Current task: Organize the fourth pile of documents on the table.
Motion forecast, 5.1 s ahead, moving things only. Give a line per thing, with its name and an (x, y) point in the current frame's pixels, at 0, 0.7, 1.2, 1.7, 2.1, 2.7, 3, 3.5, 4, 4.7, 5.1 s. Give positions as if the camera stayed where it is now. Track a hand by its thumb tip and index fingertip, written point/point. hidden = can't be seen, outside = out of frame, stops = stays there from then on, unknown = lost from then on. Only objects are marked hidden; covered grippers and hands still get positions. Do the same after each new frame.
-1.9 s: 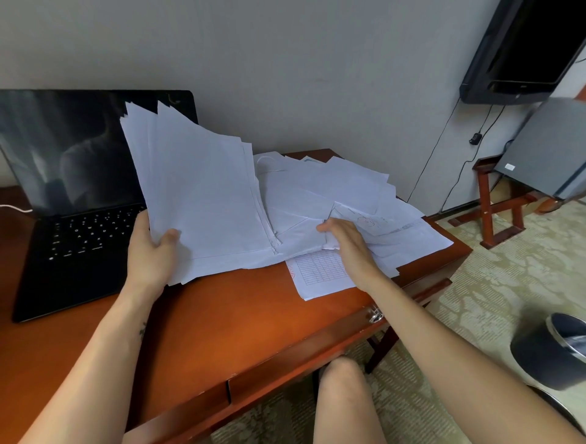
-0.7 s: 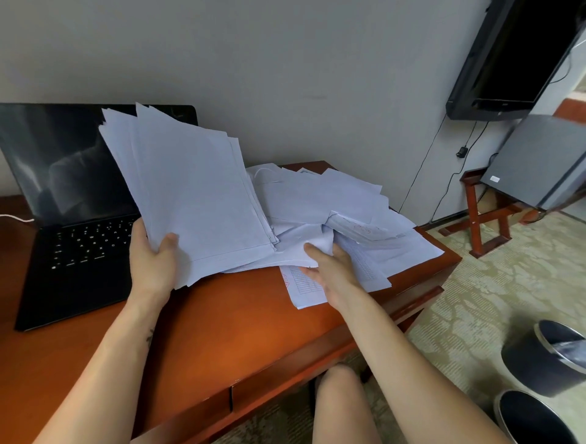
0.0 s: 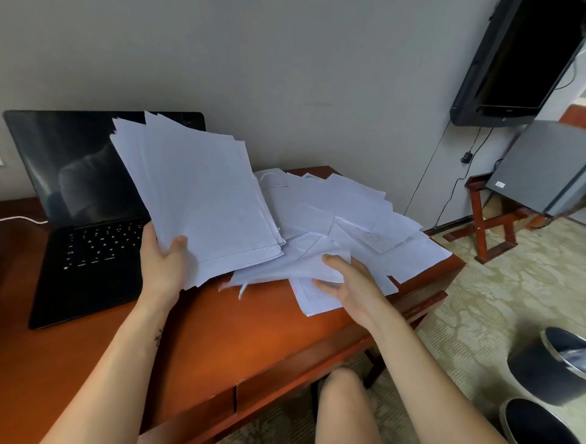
thick stack of white papers: (201, 201) (207, 210) (208, 198) (226, 200) (277, 216) (277, 248) (280, 249) (290, 207) (297, 202) stops
creased white sheets: (295, 263) (302, 282) (314, 250) (297, 221) (295, 222) (286, 248) (285, 252) hidden hidden hidden hidden
white sheet with text on its underside: (353, 201) (353, 201) (353, 201) (353, 201) (353, 201) (353, 201) (353, 201) (353, 201) (353, 201) (363, 199) (376, 219)
left hand: (182, 236)/(169, 213) (185, 247)/(173, 225) (183, 235)/(169, 209) (213, 230)/(205, 209) (233, 237)/(229, 218) (251, 247)/(251, 240) (249, 261)/(246, 244) (255, 227)/(254, 204) (268, 223)/(265, 202) stops
right hand: (320, 258)/(320, 252) (326, 261)/(323, 252) (339, 213)/(332, 199) (333, 238)/(328, 223) (342, 239)/(333, 228) (332, 254)/(322, 233) (335, 253)/(322, 233) (368, 231)/(362, 219) (347, 213)/(392, 215) (371, 208)/(383, 211) (387, 233)/(388, 228)

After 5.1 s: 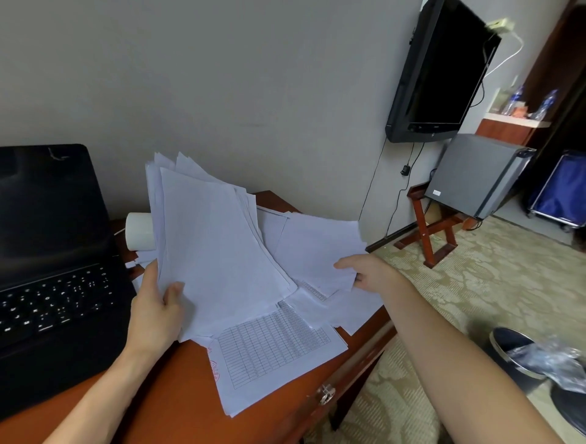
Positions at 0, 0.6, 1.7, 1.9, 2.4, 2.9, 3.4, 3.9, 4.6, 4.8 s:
thick stack of white papers: (215, 252) (217, 252) (215, 252) (216, 253) (215, 253) (207, 249) (216, 279) (236, 289) (240, 283) (240, 285)
white sheet with text on its underside: (320, 252) (333, 272) (327, 267) (329, 265) (330, 257) (321, 258) (247, 279) stops
left hand: (180, 282)/(172, 254) (177, 285)/(171, 257) (178, 284)/(171, 256) (178, 284)/(171, 256) (178, 284)/(171, 257) (172, 284)/(164, 257) (208, 302)/(206, 281) (213, 292)/(203, 291) (199, 311)/(203, 285) (199, 312)/(204, 287)
right hand: (333, 270)/(334, 263) (382, 281)/(377, 283) (314, 301)/(319, 270) (318, 306)/(327, 270) (343, 291)/(336, 279) (360, 270)/(353, 259) (265, 280)/(257, 278) (285, 299)/(302, 280) (343, 273)/(367, 268) (339, 267)/(368, 267)

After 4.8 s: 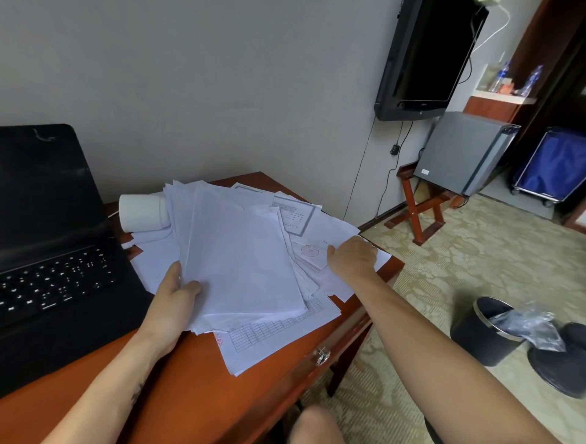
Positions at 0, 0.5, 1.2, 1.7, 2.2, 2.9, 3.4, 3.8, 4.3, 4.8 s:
thick stack of white papers: (236, 259) (236, 259) (233, 256) (233, 256) (223, 265) (233, 267) (236, 262) (237, 249) (258, 166) (253, 209)
white sheets with a red stamp: (322, 243) (325, 240) (331, 218) (409, 202) (286, 251) (245, 262) (228, 263) (242, 253) (291, 160) (277, 245)
left hand: (198, 285)/(201, 263) (200, 285)/(202, 262) (196, 282)/(197, 257) (195, 282)/(195, 264) (203, 288)/(206, 274) (214, 276)/(196, 262) (209, 265)/(199, 260) (206, 285)/(202, 269) (201, 235)/(194, 201) (199, 216)/(179, 203)
right hand: (331, 241)/(358, 240) (328, 240)/(345, 245) (342, 240)/(341, 233) (403, 232)/(400, 224) (305, 266)/(298, 256) (329, 263)/(317, 258) (298, 273)/(295, 268) (305, 263)/(300, 261) (317, 192)/(316, 174) (309, 225)/(314, 199)

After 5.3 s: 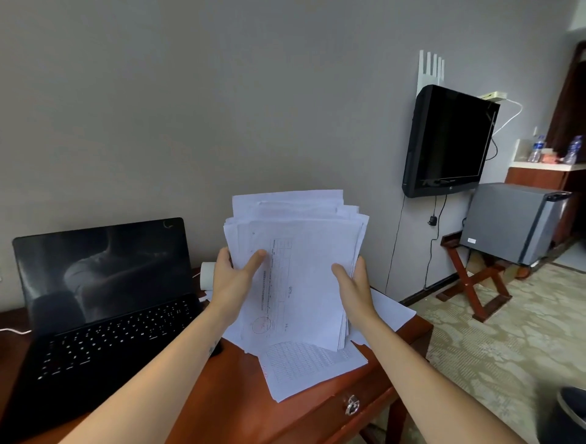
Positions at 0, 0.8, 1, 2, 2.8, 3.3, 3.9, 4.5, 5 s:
thick stack of white papers: (293, 273) (298, 271) (294, 281) (294, 276) (276, 309) (225, 296) (208, 294) (170, 304) (168, 310)
white sheets with a red stamp: (295, 282) (298, 274) (294, 285) (294, 279) (276, 309) (225, 296) (208, 294) (171, 304) (170, 310)
left hand: (264, 250)/(245, 244) (275, 238)/(267, 229) (274, 247)/(250, 236) (267, 281)/(254, 271) (248, 329)/(252, 309) (203, 321)/(205, 304) (187, 321)/(187, 301) (148, 337)/(146, 316) (144, 342)/(141, 320)
right hand: (334, 267)/(338, 255) (334, 258)/(341, 243) (328, 268)/(336, 254) (327, 276)/(332, 266) (305, 306)/(299, 297) (299, 317)/(299, 306) (296, 316)/(298, 309) (277, 331)/(270, 309) (274, 330)/(263, 310)

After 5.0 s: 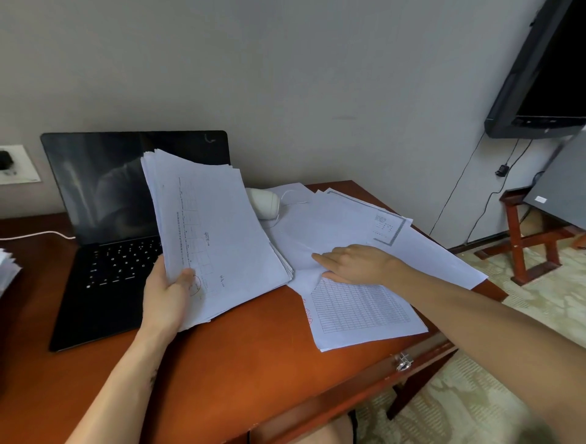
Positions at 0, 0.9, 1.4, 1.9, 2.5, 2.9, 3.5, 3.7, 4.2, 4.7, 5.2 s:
thick stack of white papers: (212, 238) (200, 237) (202, 234) (243, 236) (302, 235) (312, 246) (316, 247) (318, 250) (319, 252) (318, 254) (314, 256)
white sheets with a red stamp: (214, 238) (200, 237) (202, 234) (243, 236) (302, 235) (314, 246) (317, 247) (320, 250) (321, 253) (320, 255) (316, 256)
blank white sheets: (435, 261) (435, 261) (435, 261) (435, 261) (439, 272) (443, 268) (437, 276) (438, 275) (442, 280) (438, 266) (496, 238)
plain white sheets: (328, 233) (329, 231) (334, 241) (374, 232) stops
left hand: (188, 268)/(185, 245) (181, 266)/(175, 245) (184, 266)/(177, 245) (222, 266)/(216, 243) (278, 260)/(275, 238) (289, 267)/(284, 245) (291, 268)/(290, 246) (293, 272)/(294, 249) (294, 273)/(294, 251) stops
right hand: (324, 274)/(312, 250) (339, 263)/(329, 248) (339, 280)/(326, 266) (373, 291)/(379, 267) (420, 288)/(410, 269) (443, 296)/(423, 259) (484, 332)/(462, 299) (470, 303)/(466, 306) (467, 317)/(466, 307) (475, 291)/(473, 277) (521, 290)/(535, 275)

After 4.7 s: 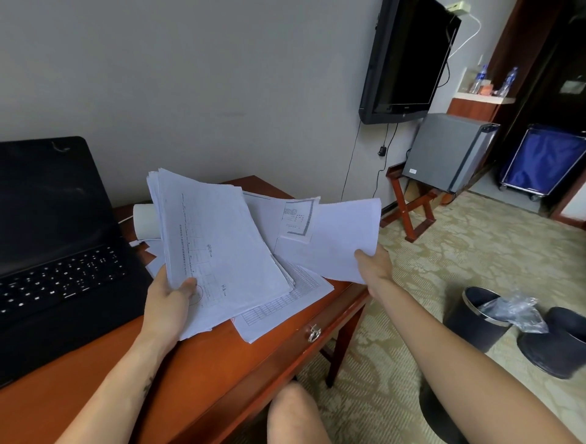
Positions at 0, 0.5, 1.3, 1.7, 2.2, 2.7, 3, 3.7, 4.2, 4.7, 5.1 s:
thick stack of white papers: (215, 253) (211, 255) (215, 260) (207, 263) (217, 260) (218, 273) (219, 272) (178, 255) (187, 257) stops
blank white sheets: (337, 240) (374, 206) (300, 209) (268, 241) (228, 250) (223, 272) (225, 273) (178, 253) (187, 256) stops
plain white sheets: (266, 220) (266, 220) (266, 220) (266, 220) (266, 220) (266, 220) (266, 220) (266, 220) (266, 220) (235, 220) (233, 214)
left hand: (191, 277)/(188, 255) (189, 279)/(184, 257) (190, 280)/(189, 260) (188, 278)/(188, 260) (199, 276)/(190, 260) (189, 276)/(190, 264) (193, 286)/(197, 272) (146, 283)/(140, 258) (149, 285)/(144, 256) stops
right hand: (360, 253)/(358, 242) (388, 245)/(396, 230) (308, 248)/(315, 234) (287, 263)/(290, 248) (262, 268)/(263, 253) (285, 270)/(278, 255) (290, 271)/(279, 257) (278, 245)/(280, 249) (245, 228)/(272, 234) (239, 233)/(271, 236) (246, 231)/(265, 223)

